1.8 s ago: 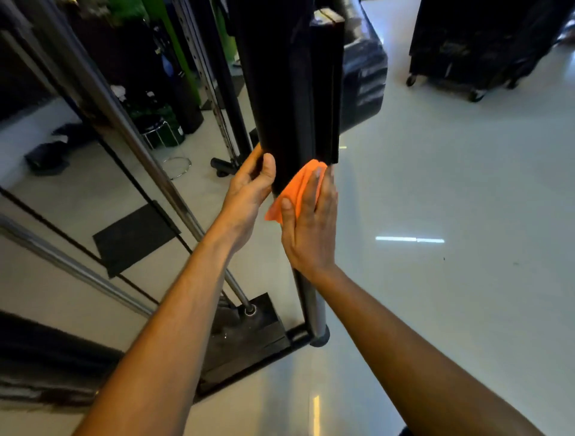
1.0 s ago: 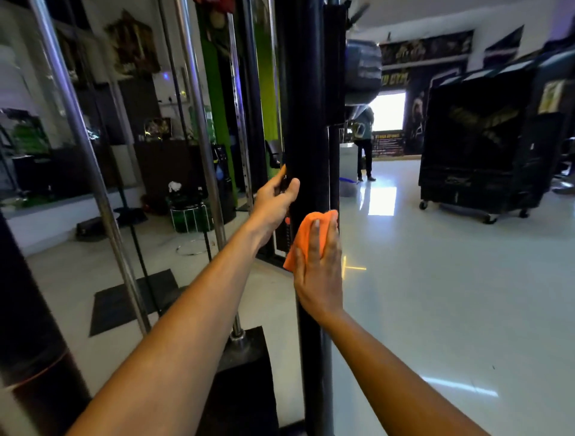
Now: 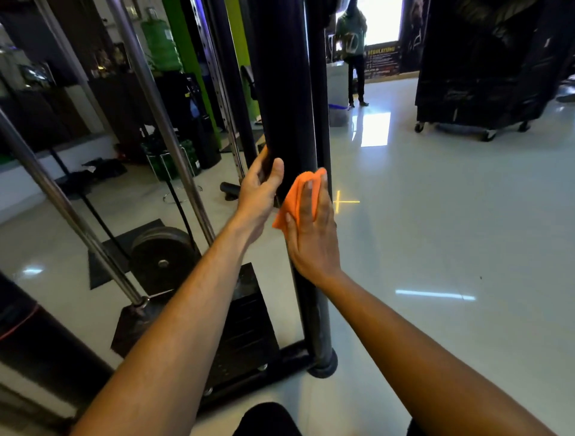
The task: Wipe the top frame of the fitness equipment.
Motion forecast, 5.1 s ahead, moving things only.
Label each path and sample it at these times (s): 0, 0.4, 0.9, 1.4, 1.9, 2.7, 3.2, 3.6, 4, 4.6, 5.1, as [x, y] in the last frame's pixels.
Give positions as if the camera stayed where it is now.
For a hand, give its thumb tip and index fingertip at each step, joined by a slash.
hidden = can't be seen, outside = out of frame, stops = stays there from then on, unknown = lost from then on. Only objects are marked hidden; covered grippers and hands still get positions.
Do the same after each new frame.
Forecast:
orange cleaning cloth: [300, 198] [305, 217] [306, 248] [307, 259] [312, 281] [312, 299] [314, 323] [316, 328] [317, 337] [319, 340] [320, 345]
left hand: [284, 161]/[271, 146] [290, 206]/[278, 193] [287, 220]/[285, 218] [291, 229]/[297, 231] [293, 233]/[298, 227] [296, 274]/[297, 267] [300, 300]/[300, 289] [304, 310]/[303, 306] [303, 315]/[304, 304] [309, 332]/[305, 332] [308, 332]/[307, 327]
right hand: [287, 214]/[315, 181] [288, 231]/[315, 202] [292, 262]/[315, 237] [296, 273]/[316, 247] [302, 291]/[319, 266] [305, 309]/[321, 287] [307, 331]/[324, 316] [307, 329]/[328, 319] [311, 342]/[327, 327] [311, 344]/[331, 329] [314, 348]/[335, 331]

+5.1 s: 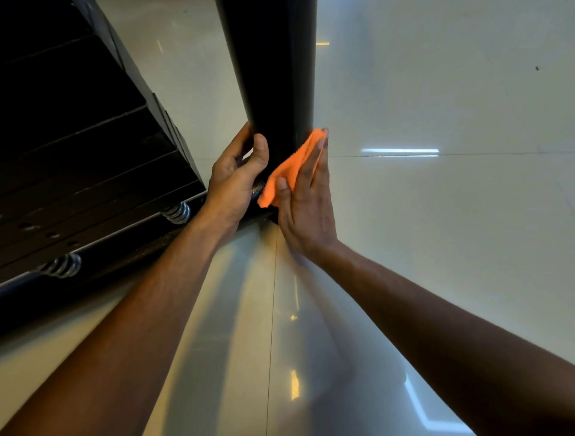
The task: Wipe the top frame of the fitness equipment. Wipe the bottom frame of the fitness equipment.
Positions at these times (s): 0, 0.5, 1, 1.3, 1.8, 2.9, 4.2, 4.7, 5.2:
orange cleaning cloth: [294, 170] [296, 168] [296, 164] [298, 190] [299, 177] hidden hidden hidden hidden
left hand: [267, 139]/[266, 139] [266, 140]/[265, 123] [266, 141]/[267, 129] [268, 141]/[267, 128] [268, 143]/[267, 134] unknown
right hand: [283, 177]/[325, 137] [283, 177]/[321, 134] [283, 174]/[323, 132] [287, 204]/[318, 160] [288, 186]/[320, 145] unknown

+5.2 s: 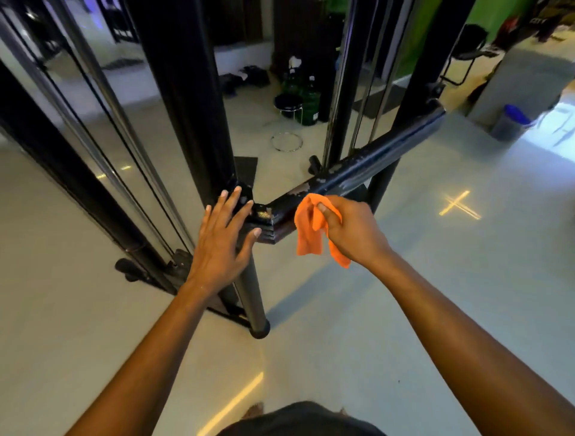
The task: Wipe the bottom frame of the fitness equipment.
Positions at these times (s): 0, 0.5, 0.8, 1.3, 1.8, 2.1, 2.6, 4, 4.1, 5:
orange cleaning cloth: [317, 226] [293, 199] [297, 197] [281, 207] [268, 214] [267, 206] [233, 190] [274, 221] [271, 221] [276, 218]
left hand: [257, 228]/[247, 199] [260, 223]/[244, 197] [255, 225]/[244, 198] [237, 216]/[226, 198] [221, 209]/[202, 181] [225, 209]/[188, 171] [199, 187]/[182, 157] [229, 225]/[229, 193] [230, 225]/[229, 193] [236, 226]/[229, 192]
right hand: [324, 205]/[317, 211] [288, 191]/[279, 185] [289, 208]/[276, 193] [265, 221]/[263, 205] [248, 228]/[260, 196] [256, 202]/[262, 188] [214, 187]/[237, 160] [256, 230]/[278, 208] [248, 223]/[276, 206] [254, 224]/[277, 201]

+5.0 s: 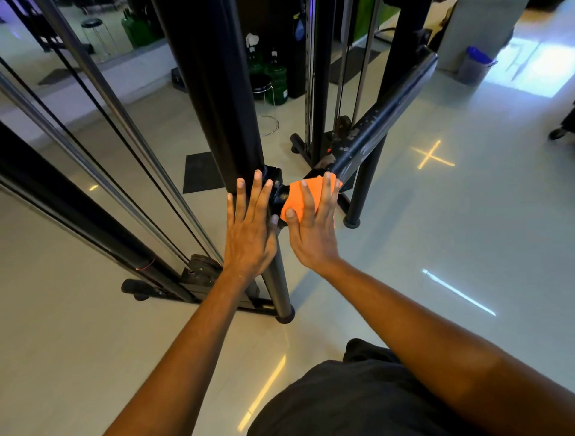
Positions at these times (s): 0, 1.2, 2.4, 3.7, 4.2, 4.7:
orange cleaning cloth: [311, 199] [357, 155] [350, 153] [372, 131] stops
left hand: [274, 214]/[261, 180] [323, 189]/[305, 178] [332, 181]/[319, 165] [356, 149]/[340, 141] [367, 147]/[347, 134] [362, 145]/[345, 135]
right hand: [289, 209]/[308, 181] [351, 167]/[346, 142] [349, 160]/[334, 143] [368, 143]/[356, 125] [369, 145]/[363, 119] [367, 149]/[364, 121]

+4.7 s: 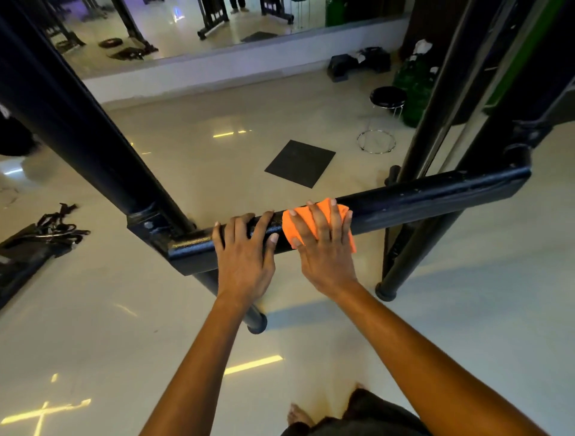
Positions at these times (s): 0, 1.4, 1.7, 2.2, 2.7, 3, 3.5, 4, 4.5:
orange cleaning cloth: [317, 225] [367, 213] [393, 209] [416, 200] [424, 195] [426, 195] [412, 197] [433, 205] [491, 191]
left hand: [272, 232]/[265, 212] [327, 226]/[318, 201] [349, 218]/[341, 195] [368, 207]/[360, 189] [367, 207]/[363, 189] [361, 205]/[360, 189] [364, 207]/[360, 191] [388, 201]/[376, 185] [450, 200]/[436, 175]
right hand: [301, 238]/[300, 207] [352, 231]/[360, 199] [364, 220]/[380, 190] [390, 212]/[398, 182] [400, 199]/[396, 179] [401, 187]/[397, 177] [388, 207]/[385, 182] [408, 217]/[424, 187] [461, 208]/[486, 177]

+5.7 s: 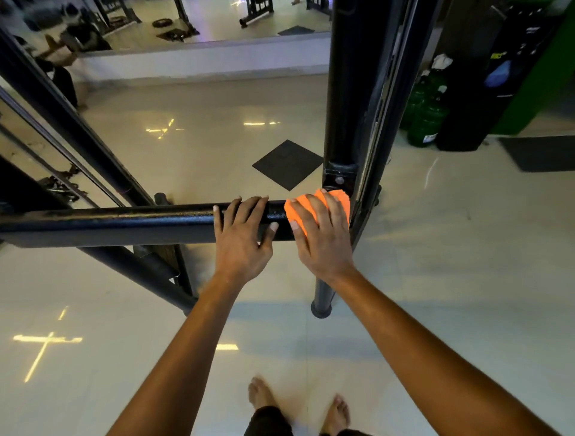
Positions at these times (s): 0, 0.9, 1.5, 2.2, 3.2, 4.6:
orange cleaning cloth: [317, 211] [319, 210] [362, 189] [342, 200] [452, 113] hidden
left hand: [272, 223]/[262, 197] [280, 221]/[278, 196] [285, 219]/[285, 195] [305, 220]/[303, 195] [416, 133]/[407, 95] unknown
right hand: [298, 220]/[298, 197] [311, 220]/[308, 195] [353, 198]/[356, 171] [336, 221]/[332, 191] [462, 85]/[453, 58] unknown

